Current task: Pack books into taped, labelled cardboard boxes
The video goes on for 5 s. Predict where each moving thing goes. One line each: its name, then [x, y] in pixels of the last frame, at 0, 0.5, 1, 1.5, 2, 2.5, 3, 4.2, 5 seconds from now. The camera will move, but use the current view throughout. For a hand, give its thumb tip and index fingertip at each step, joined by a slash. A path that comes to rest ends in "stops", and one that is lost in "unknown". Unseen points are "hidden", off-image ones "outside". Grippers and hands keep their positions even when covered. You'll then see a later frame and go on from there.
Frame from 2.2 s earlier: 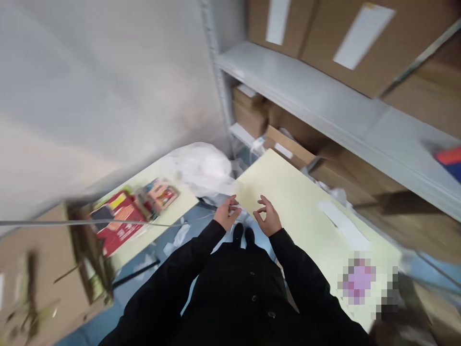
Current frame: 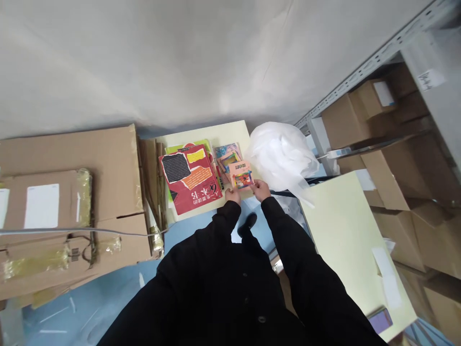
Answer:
small pink book with colourful cover: [241, 174] [336, 239] [441, 324] outside [456, 304] outside outside outside outside
right hand: [249, 185]/[249, 184] [351, 253]/[335, 236] outside/[437, 317] outside outside outside outside outside outside

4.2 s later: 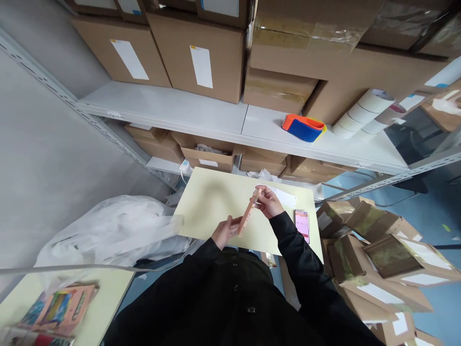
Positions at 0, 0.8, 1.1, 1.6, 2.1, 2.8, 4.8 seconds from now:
small pink book with colourful cover: [248, 211] [244, 205] [245, 203] [235, 201] [203, 182] [200, 180] [200, 178]
left hand: [232, 217]/[244, 221] [231, 216]/[230, 214] [231, 214]/[229, 207] [224, 212]/[223, 205] [196, 191]/[198, 186] [189, 188]/[192, 182] unknown
right hand: [258, 195]/[257, 190] [257, 214]/[255, 202] [256, 211]/[255, 201] [245, 207]/[244, 200] [210, 189]/[209, 183] [206, 187]/[208, 180] [307, 134]/[313, 132]

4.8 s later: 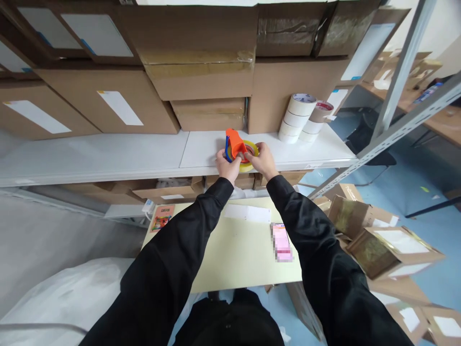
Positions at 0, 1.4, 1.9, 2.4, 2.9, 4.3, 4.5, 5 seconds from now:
orange and blue tape dispenser: [239, 151] [248, 249] [248, 248] [245, 248] stops
right hand: [245, 152]/[254, 146] [252, 261]/[260, 247] [253, 259]/[262, 247] [249, 259]/[252, 242] [187, 288]/[187, 271] outside/[67, 338] [79, 334]/[78, 330] outside/[82, 328]

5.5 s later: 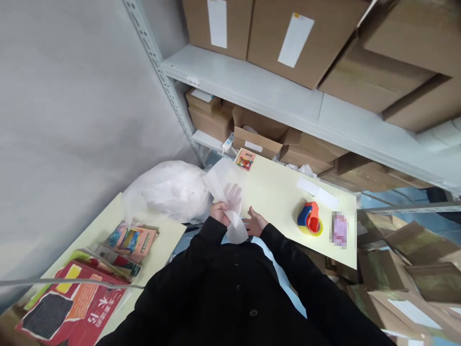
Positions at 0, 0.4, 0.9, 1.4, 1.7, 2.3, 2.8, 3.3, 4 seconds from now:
small pink book with colourful cover: [245, 160] [245, 160] [245, 160] [245, 160] [245, 160] [250, 164] [273, 201] stops
translucent white foam wrapping sheet: [228, 195] [248, 182] [267, 195] [258, 204] [256, 202] [255, 203] [255, 203] [261, 200] [262, 199]
left hand: [227, 208]/[231, 184] [256, 198]/[254, 178] [239, 179]/[230, 171] [248, 211]/[250, 200] [247, 192]/[249, 183] [244, 168]/[244, 163] [268, 212]/[268, 202] [266, 217]/[269, 206] [268, 217]/[269, 206]
right hand: [250, 207]/[245, 209] [270, 220]/[264, 204] [285, 213]/[277, 213] [271, 222]/[273, 211] [266, 200]/[269, 195] [256, 169]/[255, 169] [280, 209]/[279, 208] [276, 212]/[284, 207] [277, 211]/[280, 212]

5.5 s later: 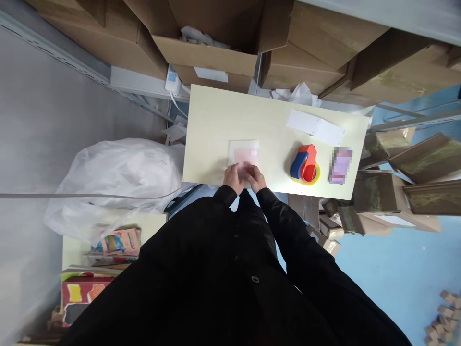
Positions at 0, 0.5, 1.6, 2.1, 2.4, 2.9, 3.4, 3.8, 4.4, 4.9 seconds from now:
small pink book with colourful cover: [245, 162] [247, 164] [235, 154] [236, 159] [236, 161] [233, 162] [228, 162] [234, 170] [237, 167] [206, 116]
translucent white foam wrapping sheet: [243, 161] [245, 163] [236, 155] [237, 160] [237, 161] [234, 162] [229, 161] [234, 169] [237, 166] [206, 114]
left hand: [240, 177]/[236, 163] [243, 175]/[238, 165] [226, 166]/[224, 162] [227, 175]/[227, 165] unknown
right hand: [246, 176]/[246, 167] [258, 174]/[260, 167] [226, 171]/[230, 164] [242, 177]/[247, 170] [241, 173]/[243, 170] [238, 176]/[242, 167] [240, 180]/[243, 165] [253, 182]/[251, 173] [254, 177]/[254, 171] [215, 129]/[221, 128]

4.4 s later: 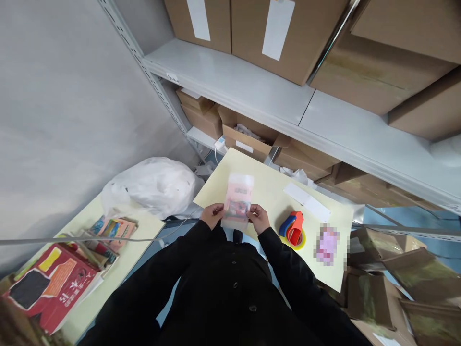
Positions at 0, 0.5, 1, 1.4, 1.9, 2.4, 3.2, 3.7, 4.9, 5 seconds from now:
small pink book with colourful cover: [238, 201] [232, 166] [232, 161] stops
translucent white foam wrapping sheet: [238, 201] [232, 165] [232, 159] stops
small flattened cardboard box with white label: hidden hidden hidden hidden hidden outside outside outside [176, 278] [201, 263]
left hand: [228, 212]/[226, 208] [220, 175]/[223, 171] [220, 166]/[223, 163] [219, 166]/[220, 161] [208, 205]/[208, 201] [193, 248]/[193, 241] outside outside [91, 334]/[67, 304] [136, 293]/[115, 266]
right hand: [246, 213]/[248, 210] [233, 175]/[238, 177] unknown

